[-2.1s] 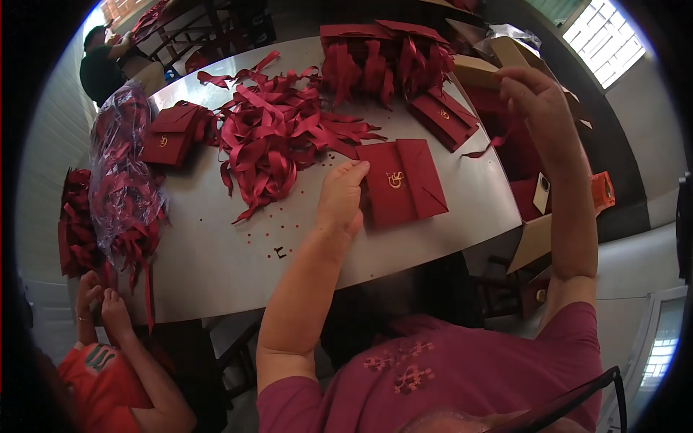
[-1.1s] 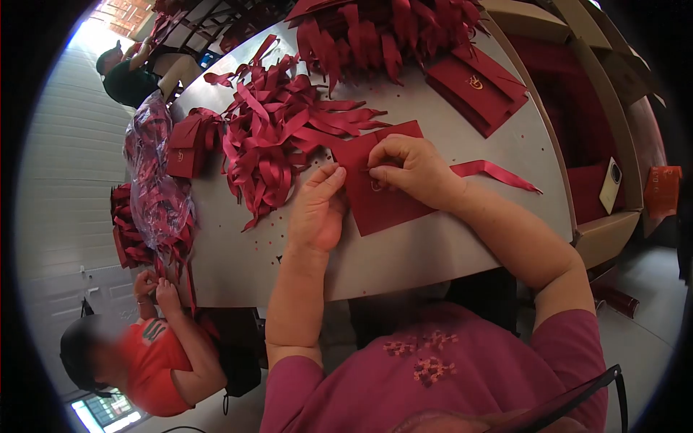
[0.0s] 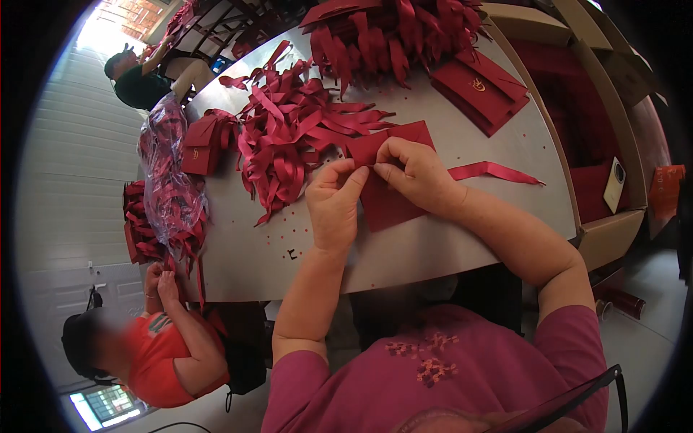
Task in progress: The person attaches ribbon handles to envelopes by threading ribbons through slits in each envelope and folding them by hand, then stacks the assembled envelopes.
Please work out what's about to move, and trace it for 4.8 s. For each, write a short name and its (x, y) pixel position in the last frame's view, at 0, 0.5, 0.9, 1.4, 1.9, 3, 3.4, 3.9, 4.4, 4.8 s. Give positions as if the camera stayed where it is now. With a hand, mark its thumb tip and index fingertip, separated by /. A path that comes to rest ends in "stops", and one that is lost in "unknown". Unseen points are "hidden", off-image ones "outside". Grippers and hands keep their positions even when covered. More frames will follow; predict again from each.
red paper envelope with gold logo: (390, 182) (418, 188) (421, 198) (422, 191) (422, 191) (428, 190) (428, 190) (429, 186) (431, 187) (425, 181)
red satin ribbon: (474, 169) (501, 179) (506, 182) (440, 180) (457, 133) (415, 137) (417, 137) (420, 127) (423, 129) (416, 130)
left hand: (362, 169)/(359, 160) (377, 174)/(381, 157) (374, 188)/(376, 188) (359, 185)/(358, 186) (358, 185)/(355, 188) (378, 204)/(382, 201) (392, 211)/(385, 202) (387, 195)/(384, 180) (401, 202)/(391, 181) (389, 197)/(383, 190)
right hand: (381, 167)/(385, 162) (392, 162)/(393, 164) (401, 190)/(401, 166) (478, 202)/(451, 160) (581, 114)/(547, 80) (423, 190)/(409, 186) (421, 191)/(410, 190) (417, 187)/(414, 185) (419, 190)/(416, 188) (416, 202)/(413, 196)

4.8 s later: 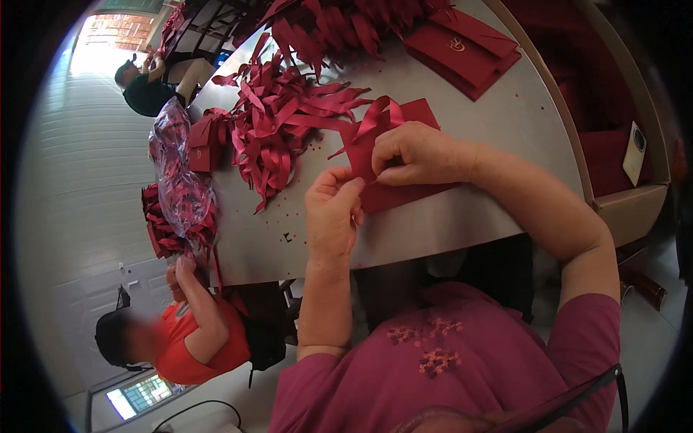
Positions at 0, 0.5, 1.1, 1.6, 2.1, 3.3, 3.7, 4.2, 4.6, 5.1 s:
red paper envelope with gold logo: (396, 157) (400, 140) (406, 135) (406, 137) (413, 126) (409, 144) (377, 134) (374, 133) (377, 136) (375, 143)
red satin ribbon: (379, 105) (386, 101) (399, 103) (403, 103) (411, 92) (407, 144) (404, 132) (378, 112) (380, 112) (368, 144)
left hand: (358, 178)/(353, 171) (371, 183)/(369, 176) (378, 178)/(375, 166) (375, 173)/(372, 160) (372, 171)/(377, 156) (370, 177)/(377, 172) (370, 180)/(377, 179) (325, 183)/(328, 185) (339, 169)/(343, 173) (321, 208)/(322, 209)
right hand: (386, 180)/(384, 175) (388, 183)/(393, 177) (394, 173)/(399, 170) (398, 171)/(404, 171) (394, 169)/(392, 162) (435, 111)/(451, 111) (391, 111)/(397, 111) (387, 103)/(378, 93) (385, 104)/(373, 93) (380, 106)/(369, 109)

